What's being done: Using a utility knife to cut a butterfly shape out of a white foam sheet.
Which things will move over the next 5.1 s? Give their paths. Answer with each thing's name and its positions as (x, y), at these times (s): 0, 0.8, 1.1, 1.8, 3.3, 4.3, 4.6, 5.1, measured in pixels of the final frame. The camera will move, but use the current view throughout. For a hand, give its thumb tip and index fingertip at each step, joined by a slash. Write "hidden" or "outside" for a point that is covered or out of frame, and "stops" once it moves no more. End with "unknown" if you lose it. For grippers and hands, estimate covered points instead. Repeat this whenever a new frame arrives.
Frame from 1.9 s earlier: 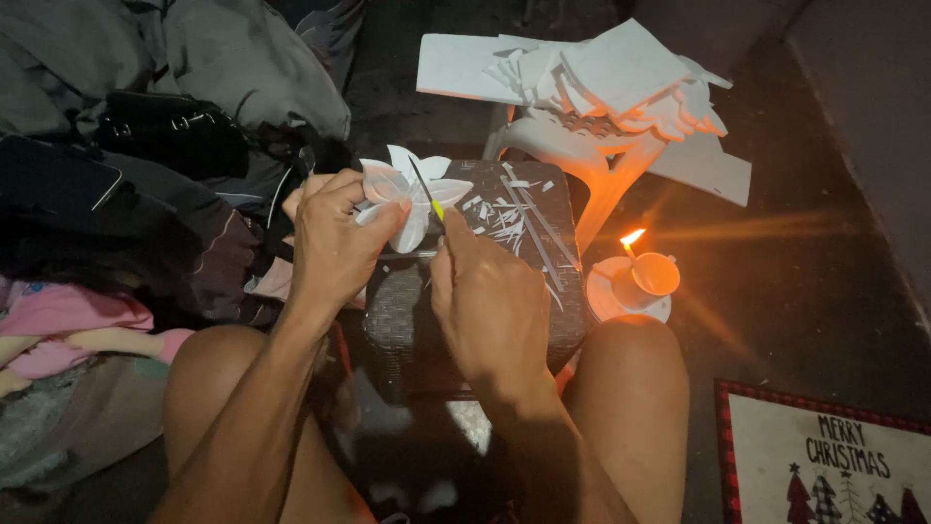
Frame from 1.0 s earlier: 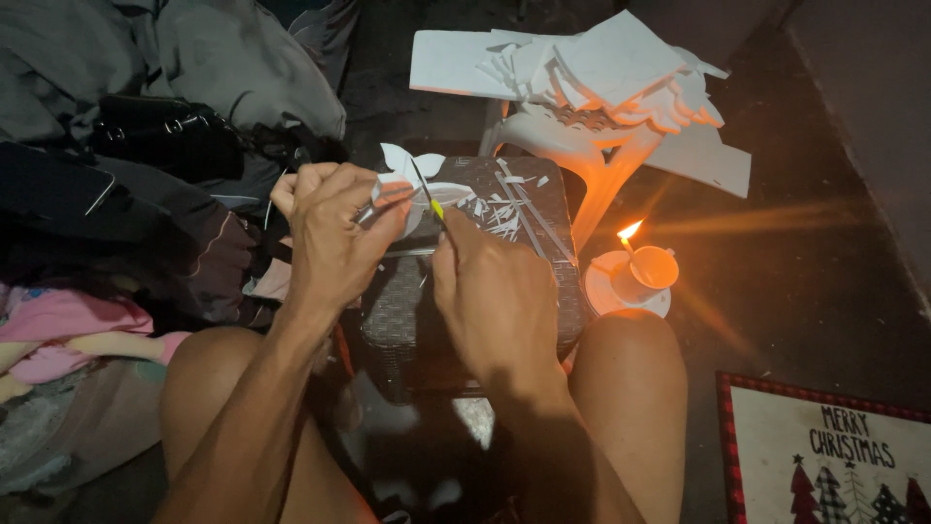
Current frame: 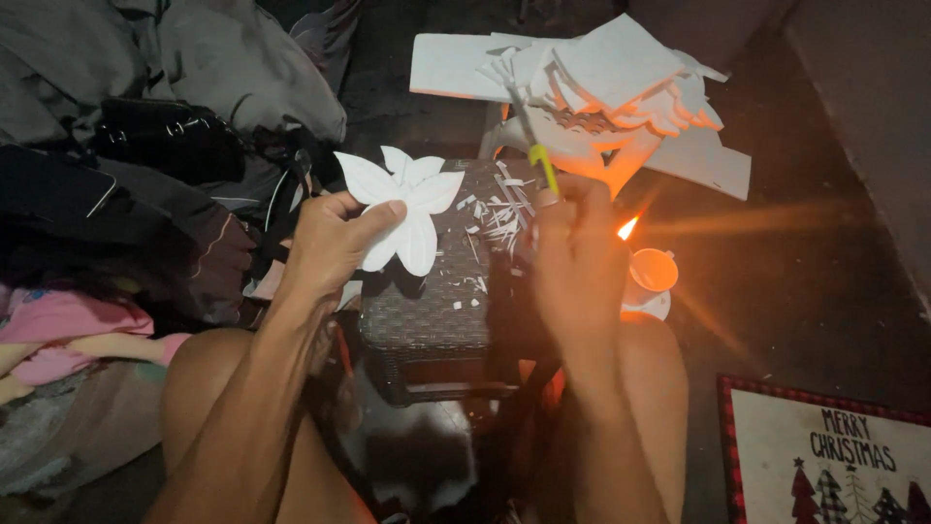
large white foam butterfly: (403, 204) (411, 200) (407, 198) (413, 206) (398, 204) (436, 198) (491, 177) (459, 190)
yellow utility knife: (541, 160) (432, 205) (428, 212) (434, 212) (566, 159) (529, 197) (570, 194) (539, 207)
left hand: (404, 208)/(393, 210) (401, 208)/(394, 214) (397, 211)/(394, 212) (400, 211)/(403, 213) (406, 209)/(392, 210) (424, 224)/(406, 193) (372, 197)/(361, 189) (369, 185)/(378, 236)
right hand: (553, 200)/(554, 188) (441, 240)/(442, 211) (440, 249)/(439, 221) (445, 244)/(442, 222) (577, 186)/(573, 170) (476, 229)/(513, 208) (517, 210)/(548, 201) (487, 222)/(518, 213)

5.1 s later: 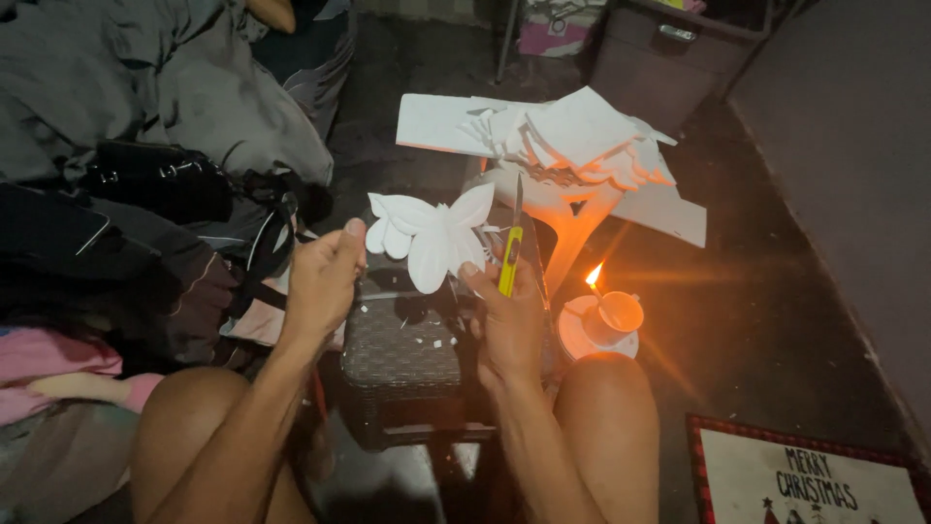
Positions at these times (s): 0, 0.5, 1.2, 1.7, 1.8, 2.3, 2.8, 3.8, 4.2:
large white foam butterfly: (439, 233) (404, 243) (392, 227) stops
yellow utility knife: (512, 249) (483, 252) (410, 247) (412, 245) (410, 245) (414, 236) (410, 236) stops
left hand: (355, 226)/(362, 274) (399, 239)/(384, 261) (388, 238)/(388, 243) (390, 243)/(389, 234) (391, 243)/(389, 231) (389, 245)/(387, 229) (388, 243)/(389, 228) (387, 238)/(391, 230) (385, 236)/(390, 227)
right hand: (465, 262)/(493, 254) (438, 272)/(461, 263) (421, 287)/(420, 245) (422, 282)/(421, 241) (422, 283)/(421, 244) (420, 276)/(421, 235) (419, 276)/(418, 234) (418, 278)/(418, 240) (423, 280)/(419, 244)

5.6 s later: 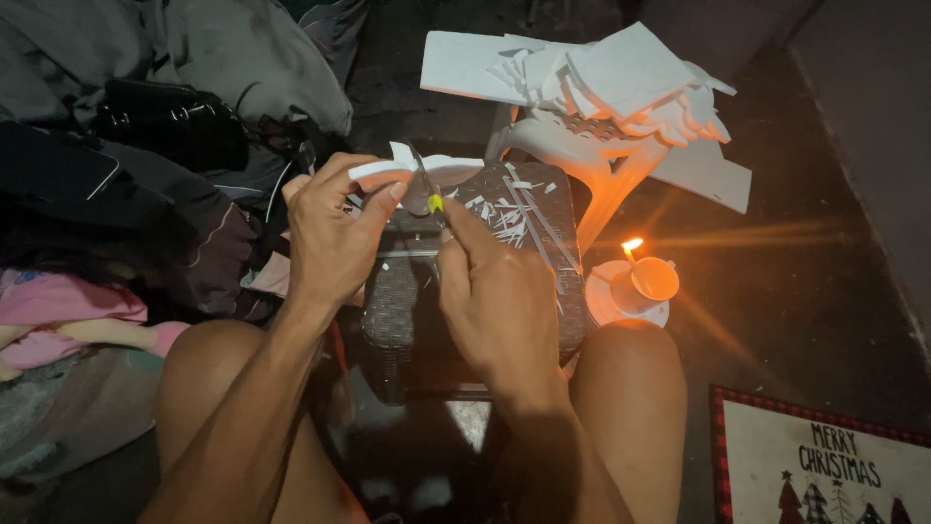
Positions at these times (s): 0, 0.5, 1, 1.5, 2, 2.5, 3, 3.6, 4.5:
large white foam butterfly: (417, 180) (418, 185) (419, 187) (415, 187) (418, 192) (414, 189) (422, 200) (412, 200) (414, 197)
yellow utility knife: (435, 204) (437, 201) (437, 202) (439, 213) (444, 192) (438, 212) (480, 180) (557, 195) (440, 197)
left hand: (406, 189)/(410, 178) (409, 192)/(414, 185) (410, 192)/(409, 188) (404, 192)/(406, 186) (398, 199)/(403, 191) (397, 196)/(404, 187) (408, 208)/(403, 208) (407, 197)/(399, 194) (400, 198)/(392, 199)
right hand: (455, 245)/(443, 210) (459, 240)/(446, 208) (463, 238)/(444, 206) (471, 250)/(448, 216) (462, 241)/(456, 198) (458, 260)/(448, 221) (492, 226)/(488, 179) (544, 214)/(530, 222) (450, 237)/(449, 199)

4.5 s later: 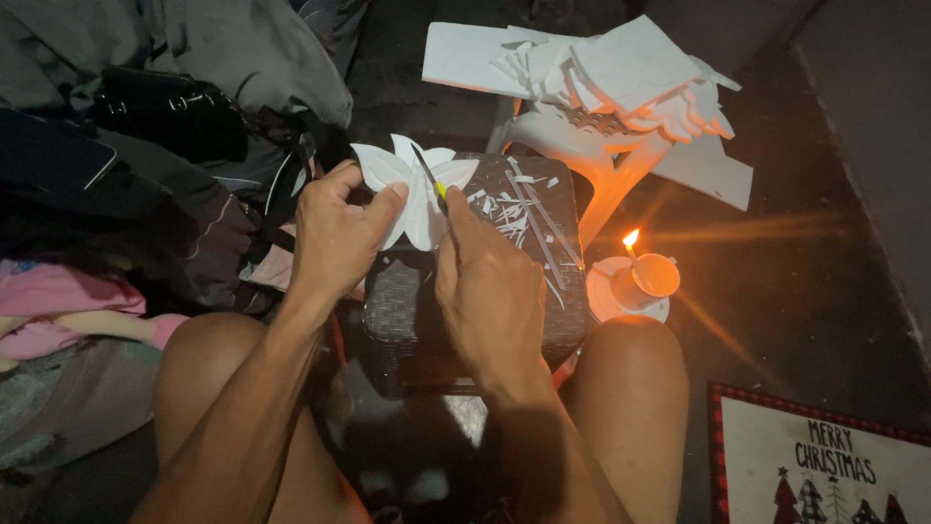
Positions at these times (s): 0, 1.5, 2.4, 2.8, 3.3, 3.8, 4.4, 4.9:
large white foam butterfly: (415, 191) (414, 186) (422, 193) (405, 190) (404, 195) (404, 187) (496, 165) (519, 162)
yellow utility knife: (441, 191) (436, 198) (453, 205) (586, 154) (563, 197) (543, 201) (594, 193) (615, 192)
left hand: (400, 192)/(392, 193) (403, 189)/(382, 205) (414, 192)/(398, 206) (395, 185)/(388, 186) (399, 189)/(391, 189) (396, 184)/(391, 183) (437, 228)/(421, 194) (430, 218)/(431, 216)
right hand: (451, 232)/(451, 193) (445, 233)/(445, 202) (468, 237)/(458, 225) (577, 176)/(578, 172) (540, 212)/(533, 245) (520, 211)/(518, 260) (542, 193)/(563, 200) (566, 197)/(578, 196)

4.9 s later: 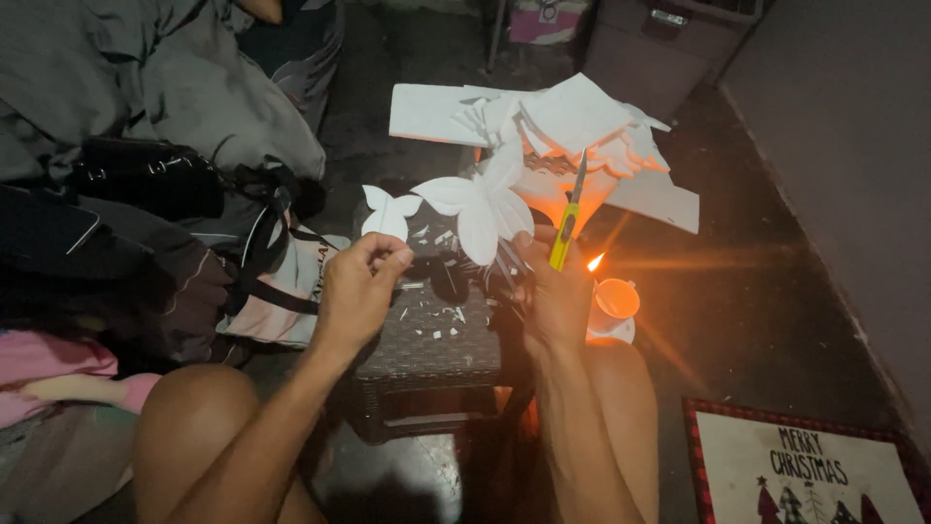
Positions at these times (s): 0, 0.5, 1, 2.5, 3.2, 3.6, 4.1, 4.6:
large white foam butterfly: (482, 202) (433, 218) (417, 223) (460, 213) (388, 204) (393, 228) (387, 253) (380, 255)
yellow utility knife: (567, 224) (529, 239) (524, 233) (501, 259) (464, 252) (438, 249) (411, 257) (400, 256)
left hand: (405, 257)/(406, 255) (434, 252)/(429, 254) (423, 251)/(415, 251) (430, 261)/(438, 278) (350, 226)/(353, 222) (363, 237)/(358, 223) (361, 250)/(353, 223) (372, 257)/(357, 233)
right hand: (525, 230)/(536, 229) (482, 250)/(499, 250) (472, 247)/(496, 242) (462, 256)/(473, 259) (462, 276)/(459, 237) (447, 281)/(445, 244) (423, 291)/(417, 261) (416, 287)/(405, 261)

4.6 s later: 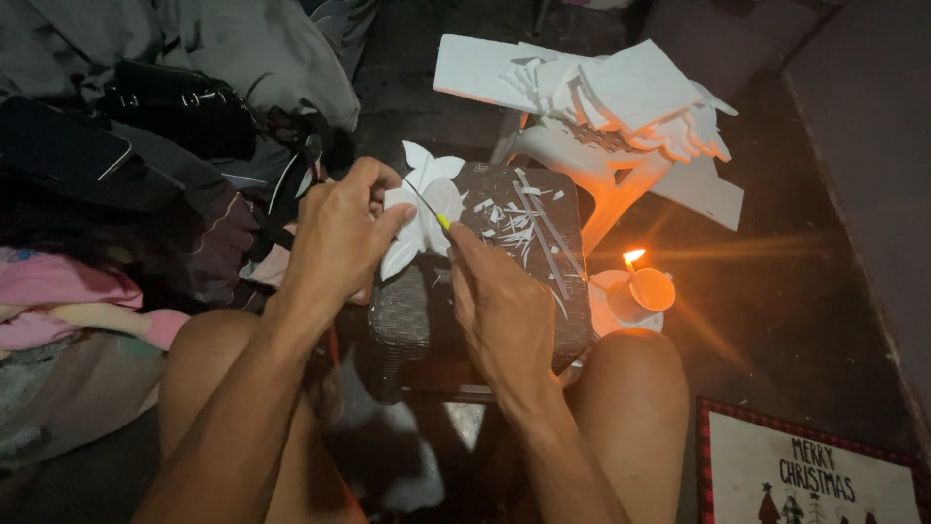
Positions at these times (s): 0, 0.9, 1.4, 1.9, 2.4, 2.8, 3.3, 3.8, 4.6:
large white foam butterfly: (417, 218) (421, 216) (419, 214) (451, 222) (441, 205) (461, 197) (491, 215) (473, 216) (431, 162)
yellow utility knife: (444, 221) (437, 222) (437, 226) (459, 220) (586, 164) (544, 212) (560, 206) (534, 193) (592, 166)
left hand: (409, 219)/(395, 192) (407, 215)/(399, 191) (406, 216)/(401, 192) (434, 213)/(433, 222) (400, 201)/(399, 174) (427, 205)/(429, 188) (430, 212)/(454, 213) (444, 235)/(458, 224) (398, 204)/(392, 201)
right hand: (458, 257)/(449, 227) (453, 257)/(441, 230) (458, 263)/(441, 235) (481, 244)/(469, 241) (588, 207)/(594, 177) (505, 224)/(527, 216) (527, 232)/(547, 217) (516, 219)/(528, 199) (576, 186)/(584, 182)

